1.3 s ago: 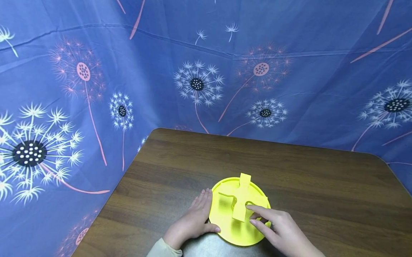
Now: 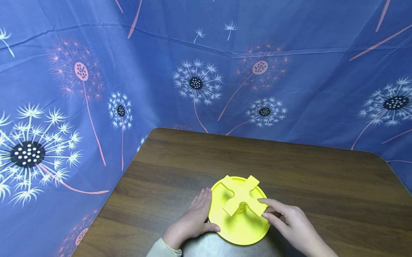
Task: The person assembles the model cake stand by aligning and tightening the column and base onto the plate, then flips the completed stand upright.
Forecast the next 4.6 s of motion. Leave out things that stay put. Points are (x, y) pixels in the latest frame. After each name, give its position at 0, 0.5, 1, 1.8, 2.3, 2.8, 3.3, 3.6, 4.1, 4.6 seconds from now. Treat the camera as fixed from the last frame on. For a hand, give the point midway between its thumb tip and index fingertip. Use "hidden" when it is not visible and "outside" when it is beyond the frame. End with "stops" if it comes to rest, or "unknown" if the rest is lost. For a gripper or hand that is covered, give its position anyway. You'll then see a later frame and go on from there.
yellow model cake stand: (239, 208) (240, 207) (240, 207) (240, 206) (240, 206) (240, 207) (240, 206) (242, 206) (246, 195) hidden
right hand: (265, 212) (264, 213) (261, 213) (260, 215) (262, 213) (267, 215) (267, 214) (273, 212) (281, 205) unknown

